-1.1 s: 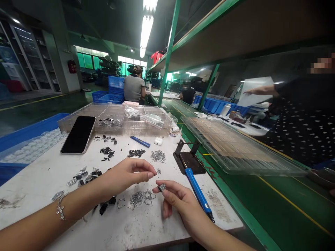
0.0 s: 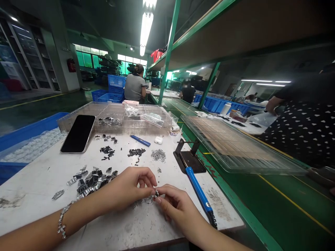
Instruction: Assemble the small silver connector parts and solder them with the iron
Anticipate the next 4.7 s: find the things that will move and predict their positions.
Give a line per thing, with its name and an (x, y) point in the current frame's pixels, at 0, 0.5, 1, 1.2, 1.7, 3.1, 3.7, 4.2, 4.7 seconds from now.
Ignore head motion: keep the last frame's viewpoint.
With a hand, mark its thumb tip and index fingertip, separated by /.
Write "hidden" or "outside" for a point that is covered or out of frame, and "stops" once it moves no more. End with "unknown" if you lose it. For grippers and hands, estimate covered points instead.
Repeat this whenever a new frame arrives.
small silver and black connector housing: (156, 194) (156, 195) (161, 190) (162, 189) (161, 191) (159, 195) (160, 191) (160, 190) (158, 197)
left hand: (154, 190)/(155, 187) (154, 191)/(155, 192) (156, 190)/(165, 190) (159, 197)/(164, 191) (159, 194)/(160, 195) (158, 196)/(164, 191) (160, 194)/(164, 190) (159, 192)/(165, 188) (156, 190)/(157, 191)
right hand: (155, 197)/(149, 193) (155, 198)/(149, 199) (161, 192)/(159, 198) (162, 191)/(158, 195) (160, 194)/(157, 194) (159, 196)/(157, 199) (162, 192)/(157, 197) (161, 192)/(158, 197) (159, 198)/(153, 198)

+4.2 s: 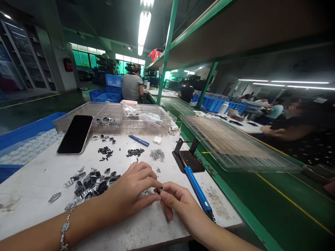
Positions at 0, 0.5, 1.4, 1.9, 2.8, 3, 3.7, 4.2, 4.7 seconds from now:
small silver and black connector housing: (160, 190) (157, 197) (158, 193) (158, 193) (158, 197) stops
left hand: (158, 193)/(164, 189) (155, 190)/(156, 192) (124, 150)/(124, 152) (134, 163)/(134, 166) (158, 192)/(161, 193) (157, 194)/(163, 194) (157, 200)/(158, 202) (157, 205)/(156, 202) (160, 193)/(156, 195)
right hand: (160, 192)/(157, 197) (158, 199)/(152, 198) (158, 196)/(152, 194) (158, 197)/(152, 194) (159, 199)/(156, 202) (161, 199)/(156, 201) (158, 200)/(158, 206) (159, 202)/(155, 202) (160, 199)/(154, 199)

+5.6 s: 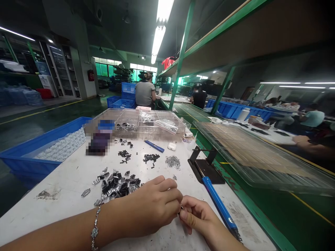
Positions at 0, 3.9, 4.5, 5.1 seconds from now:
small silver and black connector housing: (181, 209) (167, 168) (166, 165) (165, 164)
left hand: (176, 210)/(173, 211) (167, 173)/(162, 172) (165, 169)/(160, 170) (166, 167)/(161, 169)

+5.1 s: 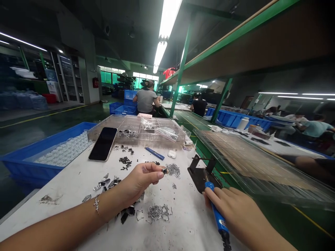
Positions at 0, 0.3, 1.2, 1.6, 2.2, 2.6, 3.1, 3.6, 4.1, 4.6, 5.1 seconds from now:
small silver and black connector housing: (164, 172) (166, 173) (177, 217) (180, 218) (178, 218) (177, 219) stops
left hand: (165, 174)/(161, 176) (166, 177)/(161, 177) (174, 217)/(187, 219) (176, 221)/(177, 215) (157, 174)/(158, 176) (165, 181)/(171, 174) (164, 181)/(170, 175) (165, 181)/(173, 176) (162, 179)/(167, 174) (164, 178)/(168, 182) (164, 175)/(168, 176)
right hand: (216, 196)/(208, 197) (227, 203)/(207, 199) (180, 213)/(178, 221) (183, 216)/(183, 225) (182, 216)/(182, 226) (181, 217)/(180, 226) stops

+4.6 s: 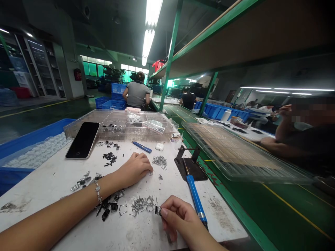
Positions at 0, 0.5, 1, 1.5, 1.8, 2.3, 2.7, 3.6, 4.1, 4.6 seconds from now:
black-screen smartphone: (83, 140) (83, 140) (83, 140) (83, 140) (83, 140) (83, 140) (83, 140) (83, 140) (76, 146) (68, 153)
left hand: (150, 170)/(154, 173) (150, 167)/(154, 168) (149, 168)/(154, 169) (148, 168)/(153, 170) (148, 168)/(152, 170) (149, 170)/(153, 171) (148, 172)/(153, 174) (95, 135)/(77, 122) unknown

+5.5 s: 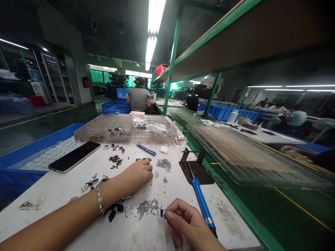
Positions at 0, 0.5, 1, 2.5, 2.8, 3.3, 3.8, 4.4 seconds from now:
small silver and black connector housing: (163, 213) hidden hidden (170, 203) (169, 206) (168, 212) stops
left hand: (151, 177)/(150, 182) (150, 179)/(149, 181) (157, 186)/(163, 190) (165, 205)/(169, 206) (164, 208)/(167, 209) (162, 215)/(166, 216) (163, 214)/(167, 215) (161, 215)/(165, 215)

